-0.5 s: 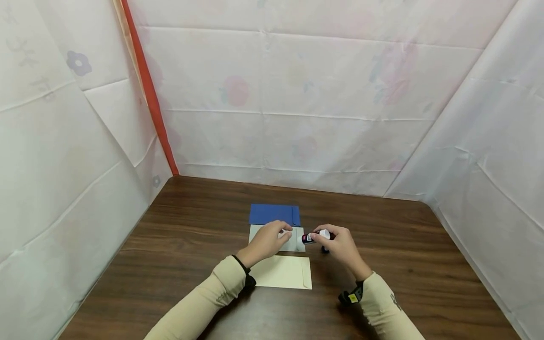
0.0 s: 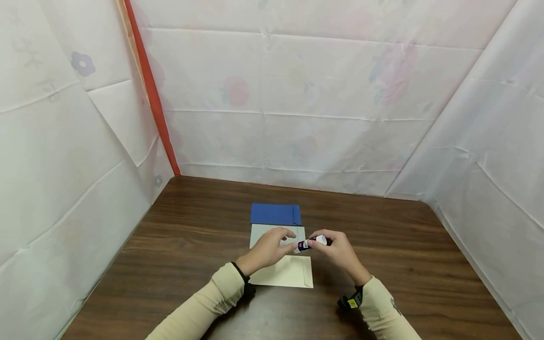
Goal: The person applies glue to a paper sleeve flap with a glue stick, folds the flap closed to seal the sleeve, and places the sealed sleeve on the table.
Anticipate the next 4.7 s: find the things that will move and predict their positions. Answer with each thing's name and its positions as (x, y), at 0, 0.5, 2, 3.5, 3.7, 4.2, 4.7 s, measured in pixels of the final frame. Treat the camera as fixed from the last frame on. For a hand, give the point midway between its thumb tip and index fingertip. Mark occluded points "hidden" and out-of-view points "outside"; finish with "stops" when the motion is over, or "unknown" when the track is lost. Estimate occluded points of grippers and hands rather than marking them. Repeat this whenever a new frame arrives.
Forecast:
blue and white glue stick: (310, 244) (306, 246) (303, 247) (300, 242) stops
left hand: (290, 243) (296, 248) (296, 252) (290, 242) stops
right hand: (302, 242) (300, 245) (300, 246) (301, 251) stops

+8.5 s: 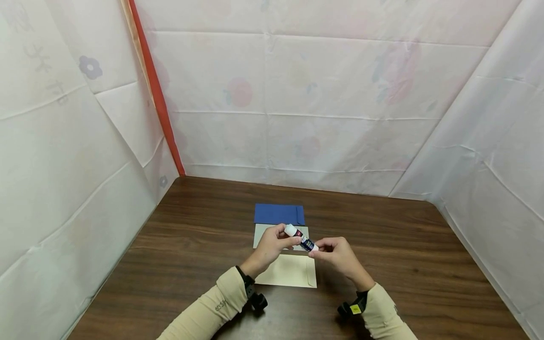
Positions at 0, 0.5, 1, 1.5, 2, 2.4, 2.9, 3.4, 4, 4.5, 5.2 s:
blue and white glue stick: (303, 239) (302, 239) (301, 238) (303, 239) (303, 238) (304, 238) (305, 236) (306, 235) (312, 231) (318, 227) (328, 223)
left hand: (292, 240) (293, 239) (292, 238) (293, 239) (294, 239) (294, 239) (295, 237) (296, 236) (297, 235) (295, 234) (300, 229)
right hand: (304, 254) (302, 254) (302, 252) (300, 249) (299, 247) (300, 245) (302, 243) (304, 242) (309, 238) (315, 234) (323, 229)

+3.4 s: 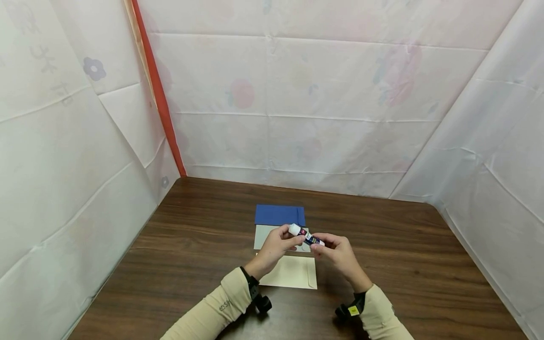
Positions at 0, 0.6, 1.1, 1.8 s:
blue and white glue stick: (307, 236) (313, 232) (318, 228) (328, 224)
right hand: (304, 243) (310, 239) (315, 235) (324, 230)

